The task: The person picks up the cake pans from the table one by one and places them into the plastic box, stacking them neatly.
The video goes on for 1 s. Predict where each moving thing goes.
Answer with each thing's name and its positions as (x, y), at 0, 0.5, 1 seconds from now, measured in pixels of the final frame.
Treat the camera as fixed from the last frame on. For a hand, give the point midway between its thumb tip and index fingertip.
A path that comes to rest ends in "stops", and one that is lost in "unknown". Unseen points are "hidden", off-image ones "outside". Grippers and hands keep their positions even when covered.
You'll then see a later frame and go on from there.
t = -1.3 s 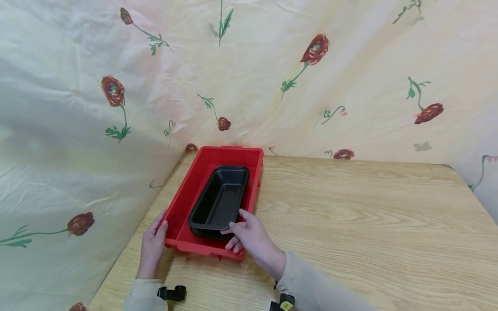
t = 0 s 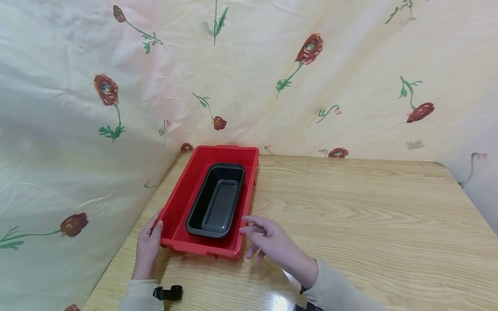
right hand: (251, 225) (270, 226) unknown

